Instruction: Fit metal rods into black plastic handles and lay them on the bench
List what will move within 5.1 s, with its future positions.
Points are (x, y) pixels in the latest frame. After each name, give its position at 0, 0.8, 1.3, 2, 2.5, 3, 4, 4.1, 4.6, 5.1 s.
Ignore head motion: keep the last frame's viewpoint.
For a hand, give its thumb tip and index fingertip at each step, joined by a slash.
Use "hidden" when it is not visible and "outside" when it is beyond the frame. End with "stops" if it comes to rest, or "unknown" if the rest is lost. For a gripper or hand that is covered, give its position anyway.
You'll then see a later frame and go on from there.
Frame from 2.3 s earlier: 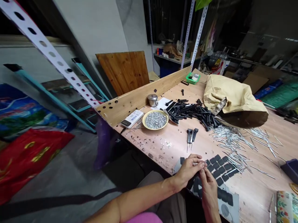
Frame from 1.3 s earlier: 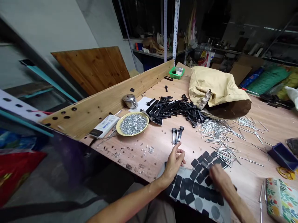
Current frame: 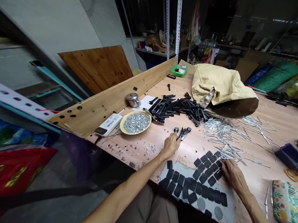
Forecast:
black plastic handle with metal rod: (181, 134) (182, 136) (191, 156) (191, 150) stops
black plastic handle with metal rod: hidden hidden (213, 184) hidden hidden (176, 203) hidden hidden hidden (176, 205)
left hand: (179, 139)/(178, 139) (189, 144)/(188, 142) (181, 153)/(192, 150) (206, 168)/(207, 174) (209, 180)/(210, 184) (209, 189)/(208, 197) (210, 189)/(210, 196) (211, 189)/(211, 198) (208, 186)/(207, 194) (212, 191)/(208, 202)
right hand: (221, 163)/(222, 167) (206, 167)/(206, 172) (212, 166)/(211, 171) (214, 174)/(211, 166) (214, 178)/(212, 179) (213, 182)/(208, 179) (214, 187)/(210, 186) (216, 187)/(212, 186) (213, 184)/(211, 188) (215, 188)/(209, 183)

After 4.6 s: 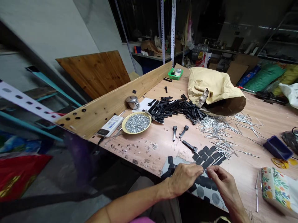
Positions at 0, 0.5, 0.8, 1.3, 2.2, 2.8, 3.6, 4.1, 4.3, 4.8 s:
black plastic handle with metal rod: hidden (177, 188) hidden hidden hidden hidden (161, 168) hidden hidden hidden
left hand: (204, 171)/(204, 179) (207, 174)/(204, 183) (202, 172)/(202, 181) (205, 170)/(204, 178) (208, 170)/(209, 170) (205, 171)/(207, 170) (173, 153)/(176, 152) (143, 158)/(153, 156) (132, 162)/(144, 159) (119, 154)/(133, 153)
right hand: (208, 169)/(207, 174) (209, 171)/(205, 170) (207, 168)/(206, 176) (211, 169)/(208, 169) (211, 175)/(208, 169) (207, 171)/(205, 170) (221, 169)/(219, 171) unknown

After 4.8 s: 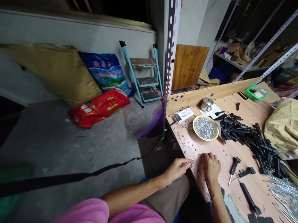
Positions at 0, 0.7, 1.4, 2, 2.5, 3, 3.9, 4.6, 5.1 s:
black plastic handle with metal rod: (249, 198) (249, 198) (249, 198) (249, 198) (249, 198) (249, 198) (249, 198) (249, 198) (250, 208)
left hand: (194, 163)/(194, 162) (229, 190)/(225, 187) outside outside outside outside outside outside (255, 202)/(244, 193)
right hand: (205, 157)/(201, 158) (229, 186)/(221, 185) outside outside outside outside outside outside outside

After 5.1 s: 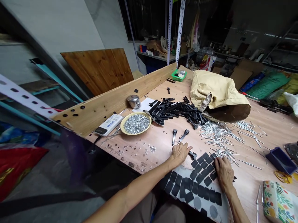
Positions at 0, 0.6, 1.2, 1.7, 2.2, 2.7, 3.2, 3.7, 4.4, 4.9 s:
black plastic handle with metal rod: (191, 154) (180, 160) (174, 172) (172, 177) (161, 168) hidden hidden hidden hidden hidden
black plastic handle with metal rod: (233, 177) (222, 185) (240, 201) (239, 210) hidden hidden hidden hidden hidden hidden
left hand: (191, 148)/(187, 147) (180, 150)/(181, 146) (182, 156)/(181, 157) (185, 161)/(182, 163) (170, 151)/(170, 152) (139, 144)/(144, 145) (138, 150)/(142, 151) (151, 157)/(157, 156) (157, 165)/(165, 160) (158, 173)/(167, 170)
right hand: (212, 161)/(211, 163) (201, 170)/(200, 174) (217, 175)/(217, 178) (211, 189)/(210, 191) unknown

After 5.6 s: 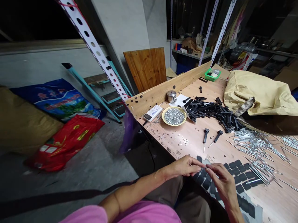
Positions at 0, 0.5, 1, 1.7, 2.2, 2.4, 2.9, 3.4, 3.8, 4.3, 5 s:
black plastic handle with metal rod: hidden hidden hidden hidden (209, 182) (214, 184) (270, 202) (271, 200) (255, 202) hidden hidden
left hand: (203, 170)/(206, 168) (202, 176)/(206, 177) (202, 172)/(208, 173) (206, 177)/(212, 177) (223, 171)/(219, 170) (226, 169)/(222, 170) (206, 163)/(206, 155) (197, 160)/(197, 154) (196, 160)/(197, 154) (196, 160)/(198, 152) (205, 146)/(204, 149)
right hand: (207, 169)/(206, 169) (208, 178)/(206, 179) (210, 174)/(208, 176) (216, 176)/(215, 188) (214, 173)/(210, 173) (219, 174)/(214, 173) (245, 175)/(242, 178) (240, 176)/(236, 180) (231, 177)/(229, 183) (234, 185)/(233, 191) (203, 164)/(200, 164)

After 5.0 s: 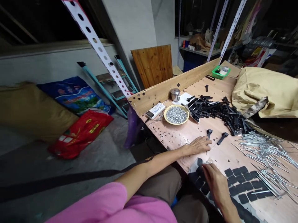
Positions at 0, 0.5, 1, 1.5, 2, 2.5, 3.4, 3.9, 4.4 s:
black plastic handle with metal rod: (209, 135) (204, 135) (198, 157) hidden hidden hidden hidden hidden hidden
left hand: (207, 148)/(206, 151) (214, 145)/(216, 148) (210, 161)/(207, 157) (223, 208)/(227, 207) (213, 211)/(219, 210) outside outside outside outside
right hand: (203, 168)/(200, 168) (186, 161)/(181, 159) (196, 170)/(195, 167) (231, 207)/(236, 209) (221, 218)/(218, 212) outside outside outside outside

